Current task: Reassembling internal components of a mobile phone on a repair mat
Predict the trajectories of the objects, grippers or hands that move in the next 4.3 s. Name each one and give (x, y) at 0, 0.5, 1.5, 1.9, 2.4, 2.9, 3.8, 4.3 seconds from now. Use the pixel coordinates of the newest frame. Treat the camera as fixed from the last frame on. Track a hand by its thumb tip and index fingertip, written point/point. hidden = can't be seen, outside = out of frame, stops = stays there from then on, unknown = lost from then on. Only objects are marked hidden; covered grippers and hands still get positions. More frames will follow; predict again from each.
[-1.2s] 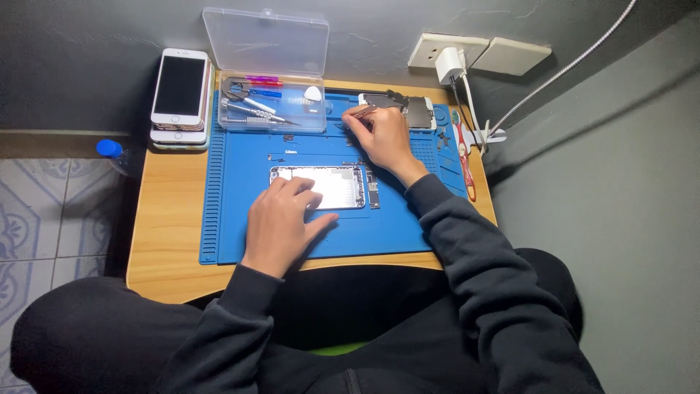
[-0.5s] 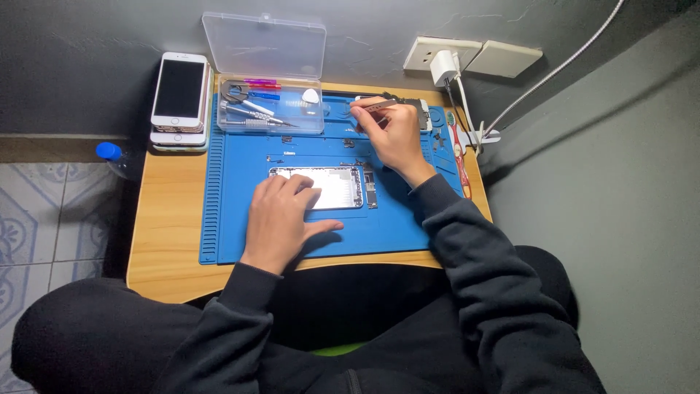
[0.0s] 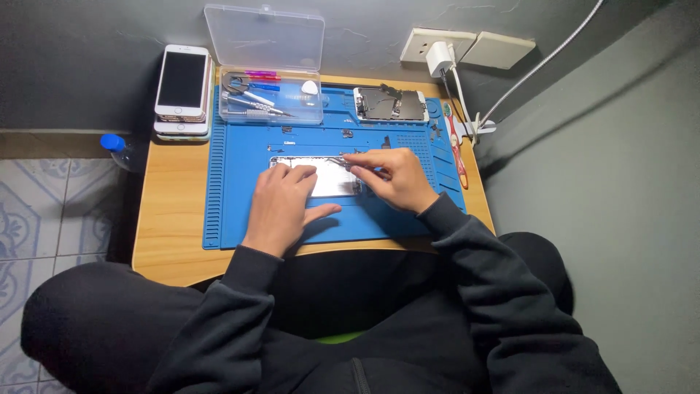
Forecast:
metal tweezers: (357, 164) (353, 171) (350, 166) (369, 114) stops
left hand: (336, 205)/(316, 182) (340, 201)/(320, 178) (339, 203)/(318, 160) (340, 202)/(320, 164) stops
right hand: (355, 166)/(344, 161) (361, 170)/(352, 168) (362, 165)/(355, 163) (381, 116)/(373, 115) stops

